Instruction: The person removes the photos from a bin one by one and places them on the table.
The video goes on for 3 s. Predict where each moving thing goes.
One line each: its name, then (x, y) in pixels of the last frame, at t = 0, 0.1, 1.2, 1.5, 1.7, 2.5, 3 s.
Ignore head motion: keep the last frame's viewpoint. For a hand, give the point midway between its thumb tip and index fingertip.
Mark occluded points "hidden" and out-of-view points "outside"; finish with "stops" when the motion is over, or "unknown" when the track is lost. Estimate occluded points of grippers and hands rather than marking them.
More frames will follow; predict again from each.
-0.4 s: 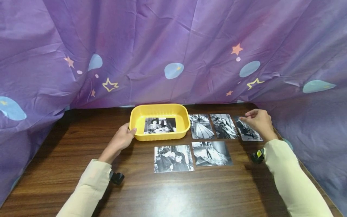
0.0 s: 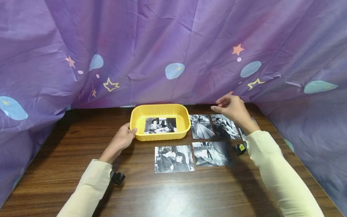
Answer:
black-and-white photo of a couple, one reclining: (160, 125) (160, 125) (160, 125) (160, 124) (160, 124) (161, 118) (188, 112)
right hand: (218, 107) (208, 105) (172, 128) (174, 123) (175, 120) (178, 109) (205, 104)

